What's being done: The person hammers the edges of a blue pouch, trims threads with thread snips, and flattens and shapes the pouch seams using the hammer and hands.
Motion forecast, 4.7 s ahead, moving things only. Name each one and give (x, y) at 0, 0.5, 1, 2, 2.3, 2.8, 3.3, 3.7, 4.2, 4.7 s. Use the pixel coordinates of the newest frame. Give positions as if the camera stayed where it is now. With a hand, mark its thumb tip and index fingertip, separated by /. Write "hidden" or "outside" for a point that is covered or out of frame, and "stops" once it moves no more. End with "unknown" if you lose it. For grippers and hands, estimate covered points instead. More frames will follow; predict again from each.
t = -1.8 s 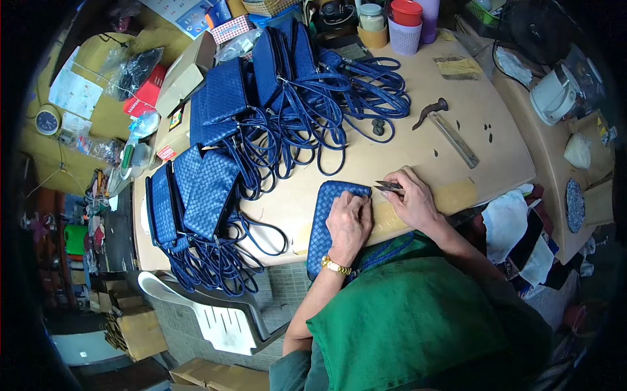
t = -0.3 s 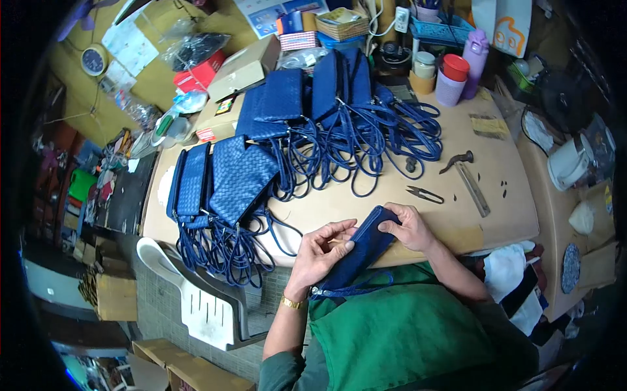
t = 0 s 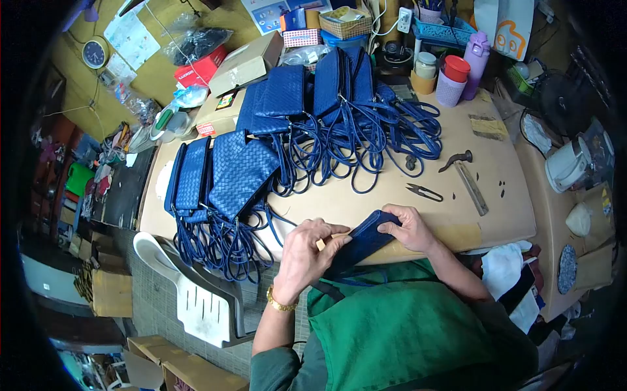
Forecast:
blue woven zip pouch with wrist strap: (357, 244) (362, 244) (359, 212) (376, 242) (374, 243) (368, 241) (371, 246) stops
left hand: (345, 245)/(344, 228) (345, 213)/(349, 221) (341, 253)/(336, 256) (384, 220)/(361, 177) (364, 216)/(355, 185) (341, 221)/(352, 200) (356, 227)/(354, 209) (352, 223)/(353, 217) (354, 232)/(352, 213) (349, 220)/(348, 219)
right hand: (376, 228)/(374, 224) (381, 230)/(383, 226) (385, 207)/(393, 197) (374, 182)/(386, 177) (365, 227)/(367, 195) (372, 204)/(364, 201) (373, 200)/(373, 218) (367, 210)/(362, 219) (373, 205)/(364, 217) (372, 206)/(372, 209)

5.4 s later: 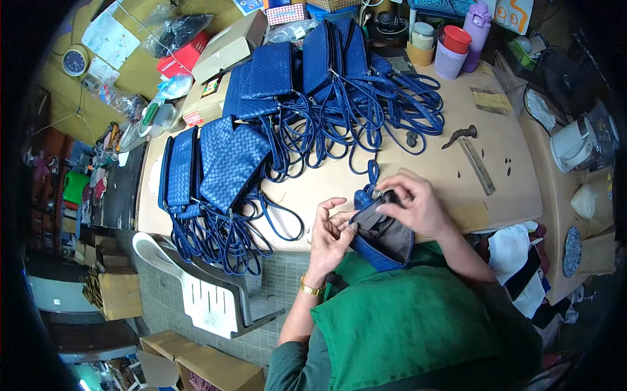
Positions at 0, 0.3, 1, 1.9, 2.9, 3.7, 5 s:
blue woven zip pouch with wrist strap: (380, 231) (376, 239) (378, 234) (368, 237) (363, 244) (366, 238) (371, 234)
black thread snips: hidden hidden (387, 192) (390, 188) hidden (394, 195) (408, 175)
left hand: (356, 225)/(341, 199) (353, 219)/(345, 195) (351, 214)/(352, 205) (287, 199)/(302, 222) (345, 223)/(333, 194) (330, 221)/(338, 201) (340, 221)/(341, 203)
right hand: (380, 208)/(383, 192) (361, 213)/(366, 208) (371, 197)/(370, 199) (371, 199)/(369, 204) (361, 220)/(361, 215) (374, 208)/(382, 210) (388, 176)/(390, 184)

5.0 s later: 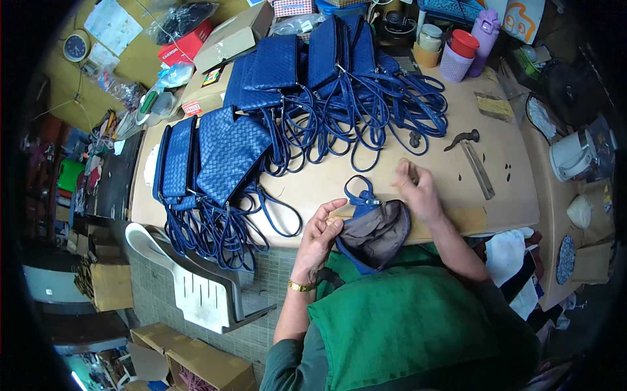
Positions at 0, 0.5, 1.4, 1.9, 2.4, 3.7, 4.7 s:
blue woven zip pouch with wrist strap: (372, 234) (367, 239) (362, 237) (374, 244) (365, 224) (354, 215) (354, 214)
black thread snips: (412, 175) (397, 207) (403, 208) (389, 214) (406, 183) (434, 171) (434, 171)
wooden-handled hammer: (473, 161) (473, 161) (473, 161) (473, 161) (473, 161) (473, 161) (412, 188)
left hand: (342, 219)/(343, 200) (352, 219)/(352, 206) (314, 201)/(319, 218) (367, 232)/(357, 217) (354, 192)/(356, 190) (394, 235)/(392, 201) (400, 233)/(397, 200)
right hand: (392, 176)/(393, 184) (375, 218)/(375, 212) (379, 216)/(379, 213) (379, 223)/(382, 208) (385, 181)/(393, 168) (416, 236)/(407, 203) (401, 189)/(409, 178)

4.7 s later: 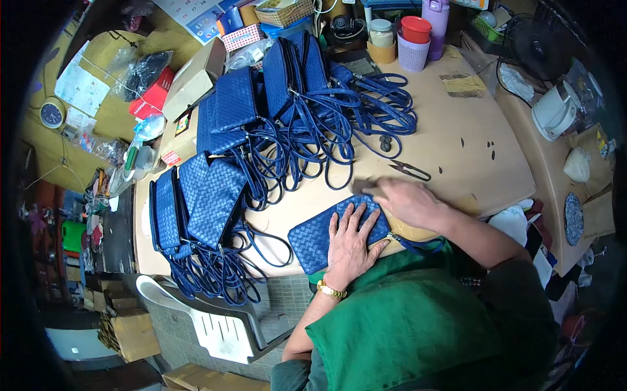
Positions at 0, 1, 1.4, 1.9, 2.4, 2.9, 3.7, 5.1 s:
blue woven zip pouch with wrist strap: (337, 234) (342, 236) (361, 233) (361, 235) (363, 234) (370, 235) (330, 236) (339, 235)
wooden-handled hammer: (390, 195) (390, 193) (362, 190) (310, 209) (334, 200) (399, 194) (381, 181) (392, 197)
left hand: (387, 241)/(377, 210) (387, 242)/(386, 221) (360, 254)/(351, 233) (360, 253)/(349, 232) (360, 252)/(351, 232) (342, 253)/(321, 245) (371, 251)/(366, 230) (383, 247)/(380, 232)
right hand: (378, 199)/(384, 185) (384, 202)/(391, 190) (359, 201)/(356, 184) (312, 219)/(312, 204) (333, 211)/(336, 198) (395, 201)/(395, 193) (370, 189)/(372, 175) (381, 202)/(387, 190)

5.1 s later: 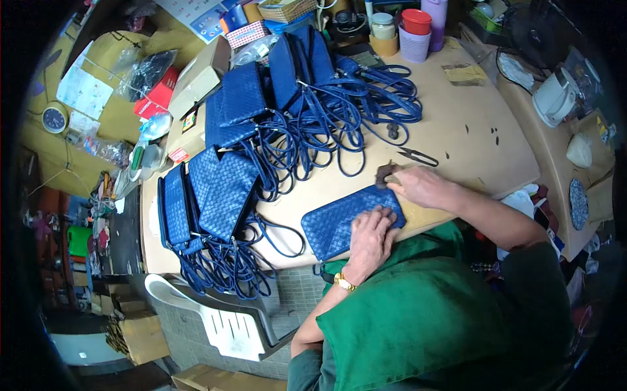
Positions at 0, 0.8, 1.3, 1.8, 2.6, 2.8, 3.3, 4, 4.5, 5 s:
wooden-handled hammer: (403, 182) (327, 165) (316, 197) (355, 174) (427, 182) (420, 184) (384, 172) (329, 188) (349, 166) (437, 191)
left hand: (395, 232)/(392, 218) (371, 231)/(359, 213) (370, 229)/(359, 212) (369, 230)/(356, 217) (368, 229)/(357, 215) (367, 229)/(356, 216) (368, 228)/(359, 208) (367, 228)/(358, 209) (367, 229)/(359, 210) (330, 233)/(306, 228)
right hand: (392, 188)/(397, 176) (317, 180)/(320, 165) (306, 207)/(304, 192) (352, 186)/(348, 171) (412, 191)/(420, 180) (408, 190)/(415, 180) (373, 186)/(377, 171) (310, 200)/(315, 190) (336, 176)/(342, 168) (420, 197)/(428, 187)

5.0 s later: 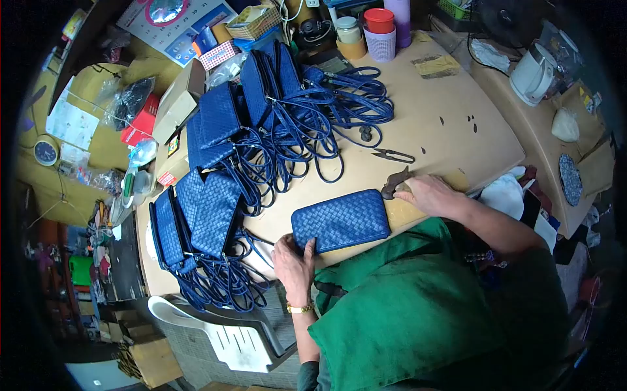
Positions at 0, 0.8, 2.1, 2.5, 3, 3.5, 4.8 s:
blue woven zip pouch with wrist strap: (340, 221) (319, 220) (358, 233) (356, 236) (354, 237) (326, 212) (360, 236)
wooden-handled hammer: (415, 188) (400, 182) (361, 173) (314, 171) (342, 180) (347, 153) (429, 121)
left hand: (313, 241)/(290, 238) (366, 247)/(361, 227) (329, 209)/(319, 201) (321, 223)/(313, 210) (322, 221)/(312, 213) (282, 192)/(277, 198) (322, 221)/(320, 213)
right hand: (397, 195)/(406, 185) (386, 188)/(395, 178) (352, 183)/(361, 173) (313, 183)/(320, 170) (335, 193)/(338, 181) (341, 162)/(349, 154) (330, 222)/(331, 210)

